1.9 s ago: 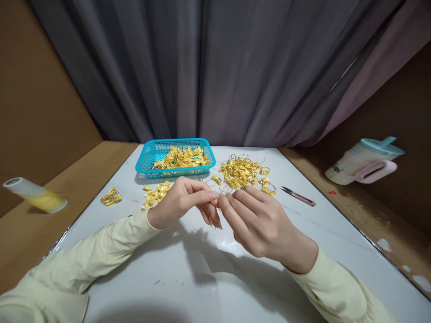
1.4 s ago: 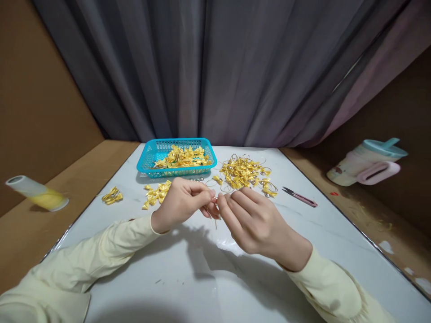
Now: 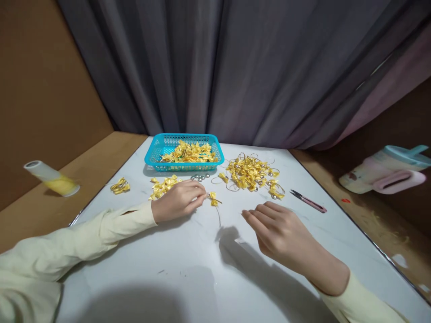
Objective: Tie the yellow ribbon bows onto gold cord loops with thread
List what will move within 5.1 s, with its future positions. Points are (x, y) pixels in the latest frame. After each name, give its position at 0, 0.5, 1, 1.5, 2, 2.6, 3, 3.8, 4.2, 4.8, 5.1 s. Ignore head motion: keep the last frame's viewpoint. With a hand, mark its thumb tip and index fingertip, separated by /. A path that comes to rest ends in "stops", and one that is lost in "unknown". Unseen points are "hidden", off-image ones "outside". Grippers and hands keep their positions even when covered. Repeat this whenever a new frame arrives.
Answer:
thin yellow thread: (226, 204) (215, 221) (207, 224) (214, 228) (227, 232) (223, 229) (225, 233) (229, 235) stops
left hand: (205, 195)/(204, 202) (189, 212)/(190, 216) (165, 214)/(169, 217) (164, 215)/(169, 218) (174, 211)/(180, 213) (158, 221)/(162, 225) (152, 228)/(155, 234) (140, 259)/(158, 233) (137, 271)/(156, 240) (134, 266)/(153, 236) (142, 263)/(160, 235)
right hand: (254, 216)/(246, 224) (249, 234)/(245, 242) (238, 236)/(232, 239) (246, 234)/(238, 234) (266, 237)/(257, 232) (279, 236)/(266, 230) (282, 237)/(267, 231) (279, 240)/(268, 231) stops

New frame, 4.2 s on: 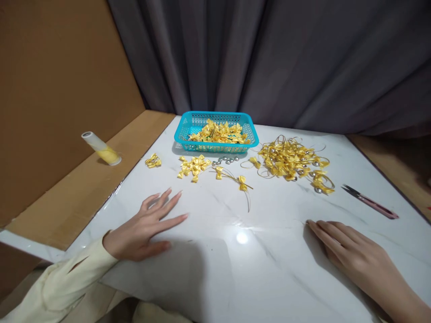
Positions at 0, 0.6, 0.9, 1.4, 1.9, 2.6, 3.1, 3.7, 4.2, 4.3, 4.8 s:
thin yellow thread: (259, 225) (259, 225) (259, 225) (259, 225) (259, 225) (259, 225) (259, 225) (294, 218) (332, 210) (342, 193) (318, 142)
left hand: (170, 236)/(187, 214) (168, 232)/(183, 210) (174, 231)/(189, 210) (171, 228)/(185, 207) (172, 236)/(190, 215) (173, 237)/(192, 218) (174, 239)/(194, 219) (238, 192)/(247, 177) (374, 217)/(329, 230) (370, 197)/(336, 214) (332, 95)/(335, 112)
right hand: (325, 238)/(309, 227) (326, 241)/(309, 228) (327, 240)/(310, 227) (328, 241)/(311, 227) (331, 242)/(312, 226) (327, 237)/(311, 226) (331, 236)/(315, 229) (333, 222)/(322, 222) (352, 219)/(335, 217) (374, 207)/(343, 200) (342, 162)/(310, 173)

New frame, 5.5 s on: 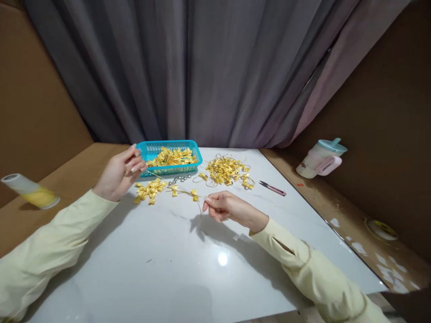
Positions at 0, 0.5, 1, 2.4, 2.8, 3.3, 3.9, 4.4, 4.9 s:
thin yellow thread: (174, 179) (161, 204) (181, 211) (215, 208) (217, 210) (222, 209) stops
left hand: (136, 149)/(136, 156) (111, 193)/(117, 197) (174, 192)/(177, 202) (217, 204)/(210, 213) (216, 210)/(208, 219) (215, 209)/(208, 219) (214, 206)/(209, 215) (210, 200)/(213, 207) (208, 201)/(212, 204)
right hand: (203, 199)/(204, 211) (191, 210)/(200, 220) (182, 218)/(190, 224) (218, 214)/(215, 200) (225, 205)/(222, 214) (233, 201)/(231, 210) (234, 202)/(227, 204) (238, 204)/(227, 211) (244, 200)/(231, 204)

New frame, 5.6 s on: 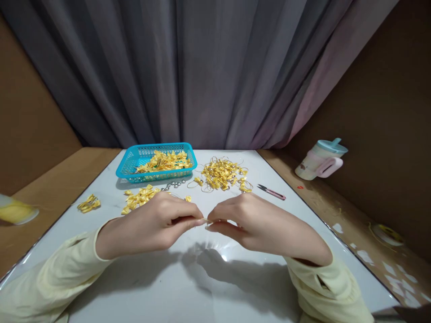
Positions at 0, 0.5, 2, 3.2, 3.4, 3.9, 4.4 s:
thin yellow thread: (206, 223) (209, 227) (206, 190) (210, 195) (208, 192) (203, 189) (201, 184)
left hand: (201, 219)/(201, 229) (207, 231)/(202, 235) (204, 190)/(207, 200) (208, 197)/(210, 202) (208, 190)/(206, 196) (205, 185)/(204, 193) (204, 179)/(201, 187)
right hand: (214, 227)/(213, 231) (223, 230)/(221, 240) (202, 192)/(209, 208) (206, 194)/(215, 208) (206, 198)/(201, 197) (200, 191)/(203, 202) (200, 190)/(193, 188)

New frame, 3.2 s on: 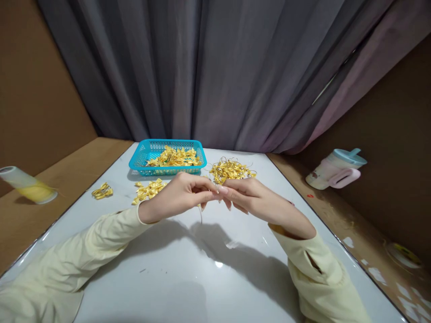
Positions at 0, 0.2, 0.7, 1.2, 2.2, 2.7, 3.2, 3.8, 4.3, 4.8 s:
thin yellow thread: (222, 194) (220, 190) (216, 187) (214, 182) (216, 179) (214, 180) (215, 177) (214, 177) (214, 178) (211, 173)
left hand: (220, 195)/(221, 200) (220, 188)/(217, 194) (218, 183)/(216, 190) (217, 177)/(213, 184) (217, 174)/(212, 181) (215, 177)/(211, 185) (216, 175)/(208, 186) (215, 176)/(206, 188) (212, 178)/(212, 181) (208, 179)/(212, 172)
right hand: (218, 192)/(225, 207) (218, 196)/(212, 194) (213, 189)/(214, 200) (213, 188)/(204, 185) (216, 183)/(216, 192) (214, 182)/(206, 187) (218, 180)/(209, 185) stops

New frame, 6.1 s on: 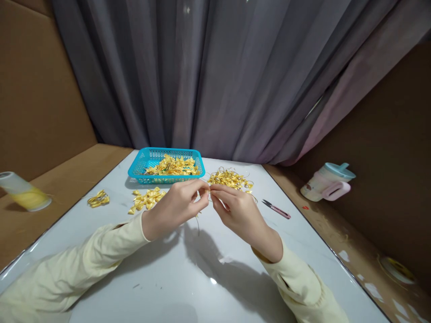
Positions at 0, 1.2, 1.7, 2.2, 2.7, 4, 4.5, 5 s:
thin yellow thread: (209, 189) (207, 199) (212, 187) (216, 190) (219, 202) (217, 193) (216, 188) (215, 186)
left hand: (206, 191)/(209, 193) (210, 197)/(207, 203) (212, 187)/(217, 190) (209, 194)/(221, 195) (220, 207)/(220, 211) (217, 189)/(215, 196) (215, 187)/(214, 194) (215, 186)/(212, 193)
right hand: (215, 195)/(207, 199) (208, 204)/(207, 206) (215, 190)/(216, 205) (216, 192)/(222, 206) (216, 196)/(226, 211) (217, 197)/(216, 201) (219, 192)/(209, 190) (221, 193)/(209, 193)

